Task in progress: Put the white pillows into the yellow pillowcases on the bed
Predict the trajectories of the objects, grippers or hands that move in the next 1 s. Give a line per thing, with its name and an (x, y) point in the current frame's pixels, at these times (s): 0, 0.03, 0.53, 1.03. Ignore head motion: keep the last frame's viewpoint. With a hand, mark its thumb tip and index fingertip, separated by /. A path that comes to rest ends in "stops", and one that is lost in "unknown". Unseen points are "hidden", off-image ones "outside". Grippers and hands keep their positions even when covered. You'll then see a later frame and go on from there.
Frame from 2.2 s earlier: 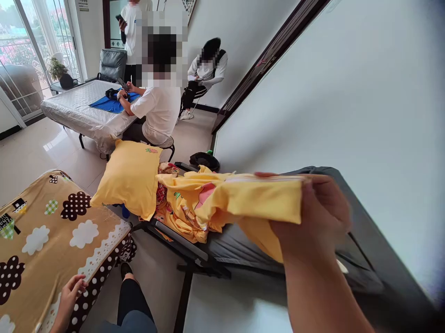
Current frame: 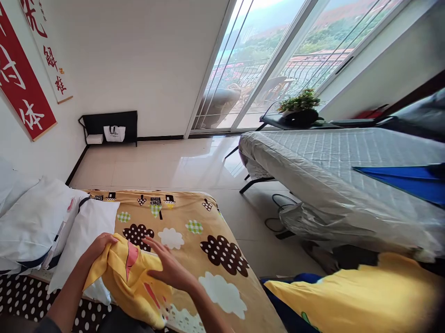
yellow rabbit-print pillowcase: (132, 277) (128, 277) (126, 266) (139, 258)
left hand: (116, 239)/(116, 240) (117, 238)/(117, 239) (118, 236)/(115, 242) (111, 229)/(114, 233)
right hand: (150, 275)/(142, 245) (145, 273)/(137, 245) (145, 246)/(142, 240) (158, 238)/(172, 253)

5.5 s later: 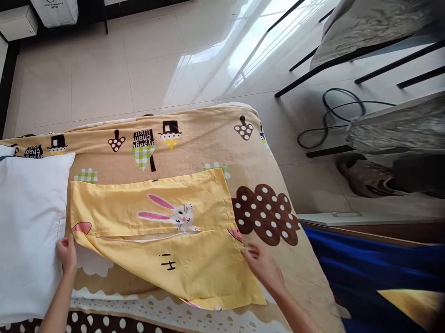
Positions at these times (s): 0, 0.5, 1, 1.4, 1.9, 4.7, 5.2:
yellow rabbit-print pillowcase: (165, 237) (163, 234) (165, 232) (164, 231) (165, 232) (157, 252) (159, 256)
left hand: (72, 231)/(72, 234) (84, 242)/(87, 235) (76, 246)/(78, 236) (84, 247)/(85, 237) (70, 244)/(71, 246) (60, 320)/(60, 326) (85, 285)/(81, 294)

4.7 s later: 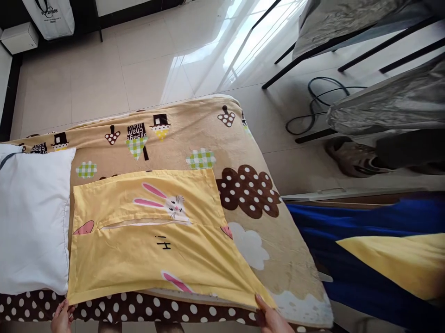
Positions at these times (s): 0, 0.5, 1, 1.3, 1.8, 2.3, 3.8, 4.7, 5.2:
yellow rabbit-print pillowcase: (156, 236) (156, 234) (155, 233) (153, 220) (151, 218) (151, 218) (151, 219) (150, 221) (150, 223)
left hand: (70, 293)/(70, 300) (91, 260)/(88, 268) (78, 189)/(77, 190) (73, 175)/(73, 175) (103, 174)/(104, 169) (112, 170)/(111, 169) (106, 204)/(102, 191) (80, 258)/(71, 249) unknown

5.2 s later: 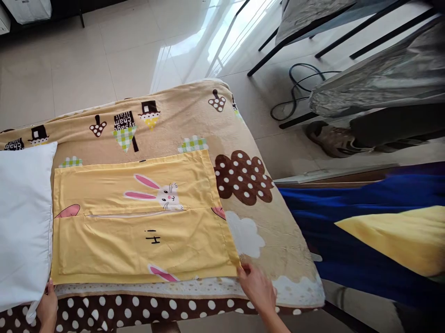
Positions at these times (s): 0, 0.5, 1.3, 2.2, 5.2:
right hand: (239, 263)/(240, 264) (138, 242)/(136, 228) (142, 229)/(136, 217) (135, 195)/(133, 195) unknown

